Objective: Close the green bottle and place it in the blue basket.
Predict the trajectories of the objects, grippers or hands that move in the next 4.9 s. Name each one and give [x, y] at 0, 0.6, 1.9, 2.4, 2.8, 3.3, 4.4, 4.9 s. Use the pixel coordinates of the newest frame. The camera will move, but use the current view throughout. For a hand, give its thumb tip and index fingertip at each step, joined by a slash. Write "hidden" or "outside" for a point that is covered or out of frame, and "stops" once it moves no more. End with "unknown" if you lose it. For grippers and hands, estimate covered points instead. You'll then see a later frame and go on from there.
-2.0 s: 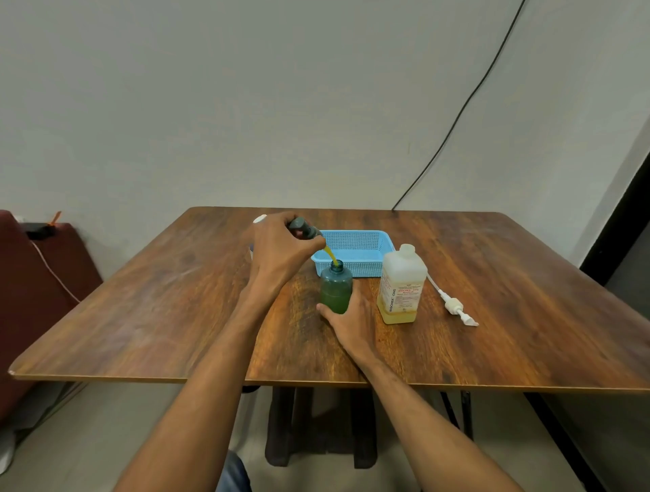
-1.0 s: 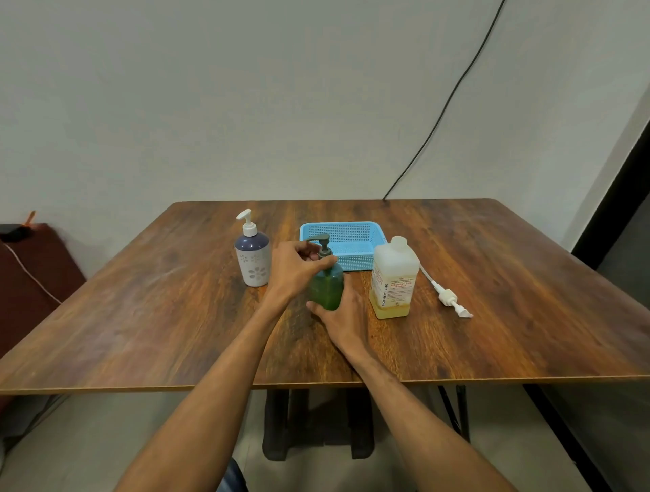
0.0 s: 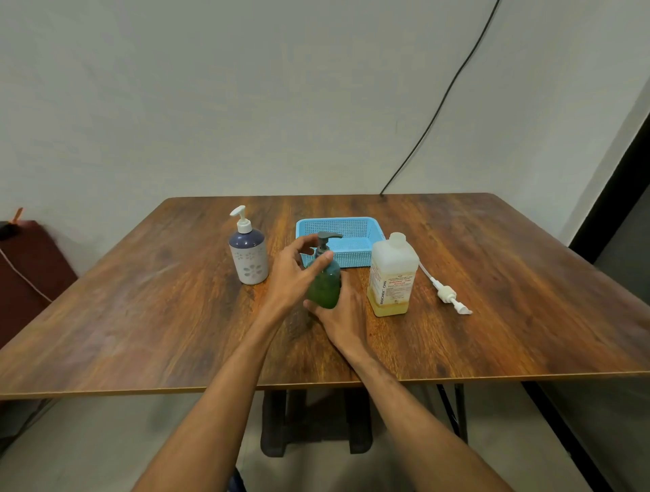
green bottle: [325, 283] [324, 283] [326, 282] [325, 283] [325, 283] [325, 282] [316, 284] [309, 239]
dark green pump cap: [324, 242] [323, 245] [324, 243] [324, 244] [324, 244] [324, 243] [315, 245] [307, 198]
left hand: [329, 253]/[321, 237] [332, 260]/[315, 236] [326, 258]/[321, 246] [321, 257]/[319, 244] [326, 257]/[320, 245] [328, 261]/[320, 245] [332, 290]/[307, 261] [325, 245]/[302, 221]
right hand: [302, 301]/[333, 270] [303, 302]/[333, 269] [305, 300]/[332, 269] [303, 301]/[332, 269] [304, 300]/[331, 270] [304, 298]/[330, 266] [326, 312]/[340, 276] [331, 307]/[338, 274]

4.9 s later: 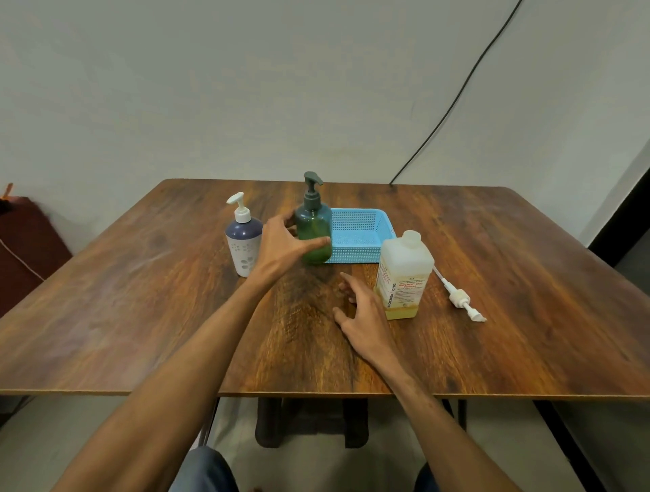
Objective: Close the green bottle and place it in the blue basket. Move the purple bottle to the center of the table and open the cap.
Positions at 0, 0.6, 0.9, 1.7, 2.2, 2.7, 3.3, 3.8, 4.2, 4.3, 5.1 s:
green bottle: [313, 233] [325, 217] [328, 222] [325, 228] [324, 226] [323, 226] [319, 230] stops
dark green pump cap: [312, 188] [327, 178] [333, 194] [327, 199] stops
purple bottle with white label: [244, 246] [244, 246] [244, 246] [244, 246] [244, 246] [244, 246] [244, 246] [244, 246] [254, 248] [263, 252] [327, 290]
white pump cap: [241, 208] [241, 208] [241, 208] [241, 208] [241, 208] [241, 208] [241, 208] [241, 208] [249, 210] [256, 211] [327, 250]
left hand: [330, 240]/[306, 212] [339, 226]/[317, 206] [345, 239]/[321, 218] [338, 239]/[319, 216] [335, 241]/[317, 214] [336, 242]/[317, 211] [304, 267]/[289, 241] [265, 254]/[217, 235] [274, 253]/[236, 227] [282, 256]/[244, 228] [341, 297]/[314, 249]
right hand: [334, 308]/[342, 272] [334, 306]/[340, 272] [334, 306]/[340, 271] [334, 305]/[340, 270] [334, 305]/[340, 271] [334, 305]/[339, 272] [335, 307]/[339, 274] [336, 307]/[340, 276] [335, 307]/[341, 274] [336, 306]/[340, 275] [312, 313]/[337, 266]

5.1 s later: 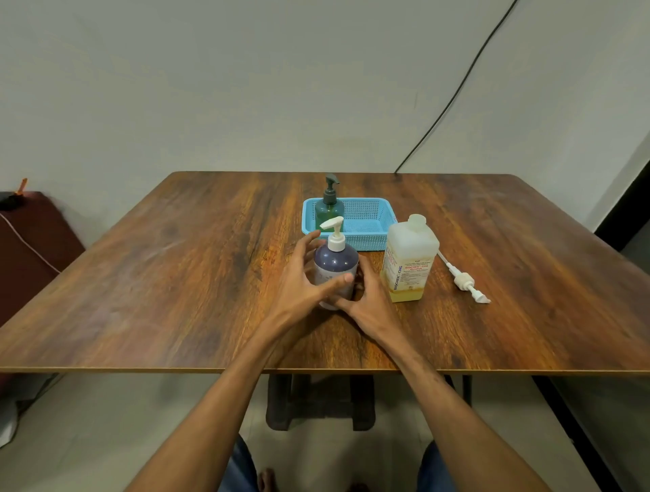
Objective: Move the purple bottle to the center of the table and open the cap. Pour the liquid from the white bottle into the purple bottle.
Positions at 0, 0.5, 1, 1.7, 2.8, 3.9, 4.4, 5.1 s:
white pump cap: [335, 234] [336, 234] [339, 233] [337, 232] [280, 167] [277, 285] stops
left hand: [349, 279]/[322, 234] [340, 250]/[332, 231] [338, 245]/[340, 233] [354, 243]/[338, 221] [298, 172]/[275, 160] [287, 288]/[271, 276] [323, 289]/[302, 254] [367, 286]/[331, 245]
right hand: [322, 295]/[344, 251] [323, 294]/[346, 250] [324, 295]/[345, 253] [324, 294]/[346, 250] [323, 296]/[344, 255] [322, 296]/[346, 254] [326, 294]/[359, 250] [389, 270]/[443, 246]

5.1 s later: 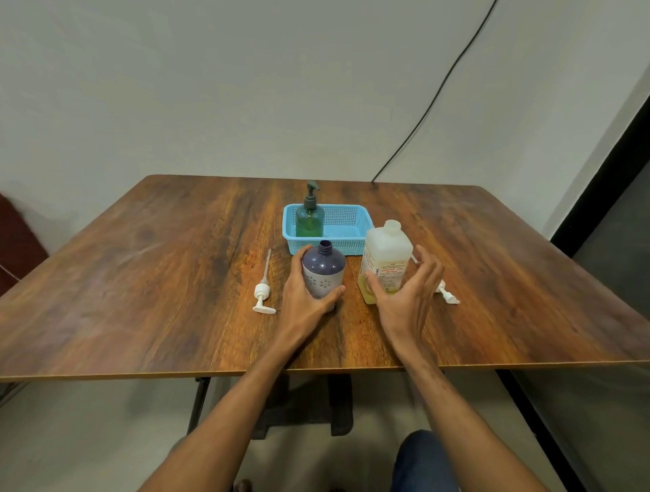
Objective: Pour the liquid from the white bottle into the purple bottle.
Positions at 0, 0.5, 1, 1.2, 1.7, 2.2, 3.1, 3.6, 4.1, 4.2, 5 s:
purple bottle with white label: [323, 273] [317, 269] [307, 266] stops
translucent white square bottle: [385, 261] [384, 259] [362, 246] [363, 243] [364, 234] [365, 232] stops
left hand: [346, 287]/[312, 248] [340, 282]/[305, 244] [328, 279]/[293, 246] stops
right hand: [367, 272]/[417, 249] [360, 272]/[397, 243] [360, 271]/[370, 227] [366, 268]/[371, 222] [383, 264]/[368, 216] [385, 265]/[369, 215] stops

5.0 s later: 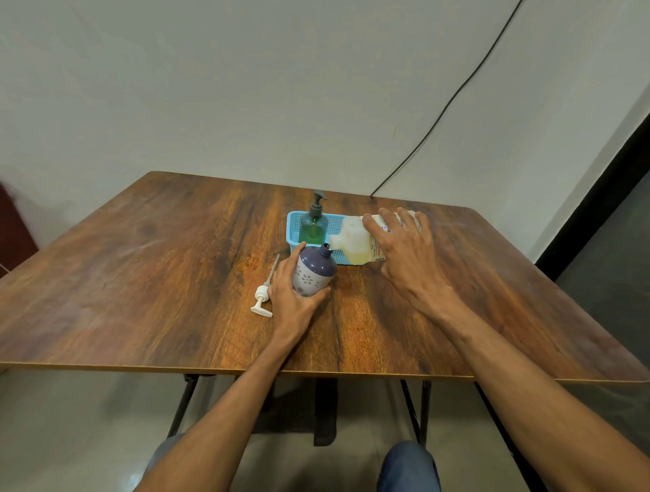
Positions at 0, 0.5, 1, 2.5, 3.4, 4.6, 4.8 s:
right hand: [385, 274]/[374, 223] [388, 270]/[373, 223] [386, 268]/[372, 222] [383, 268]/[373, 220] [378, 269]/[372, 221] [386, 259]/[369, 217] [384, 259]/[368, 216]

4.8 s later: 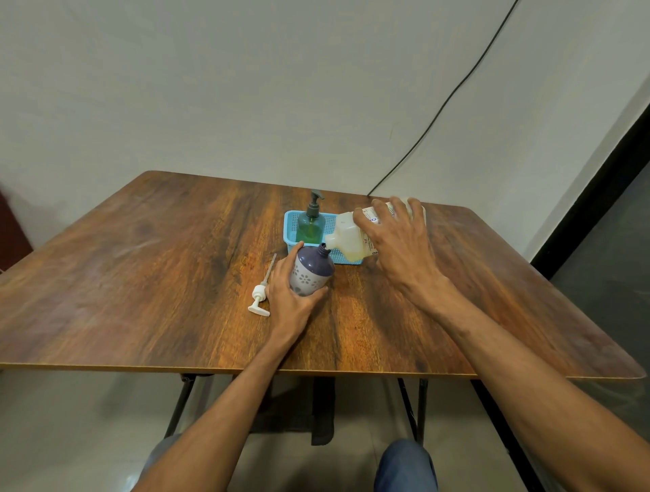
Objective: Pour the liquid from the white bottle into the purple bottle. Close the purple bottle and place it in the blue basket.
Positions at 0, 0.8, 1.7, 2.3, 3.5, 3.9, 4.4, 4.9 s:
translucent white square bottle: [366, 232] [366, 229] [365, 224] [364, 222] [376, 259] [380, 266] stops
left hand: [329, 283]/[297, 247] [330, 283]/[298, 246] [329, 284]/[297, 247] [330, 284]/[297, 247] [332, 283]/[297, 247] [339, 288]/[304, 249] [339, 289]/[303, 251] [288, 292]/[266, 262]
right hand: [381, 257]/[365, 215] [385, 254]/[364, 214] [384, 236]/[360, 208] [379, 236]/[358, 206] [356, 276]/[385, 246] [357, 282]/[391, 256] [358, 293]/[400, 264] [331, 308]/[360, 289]

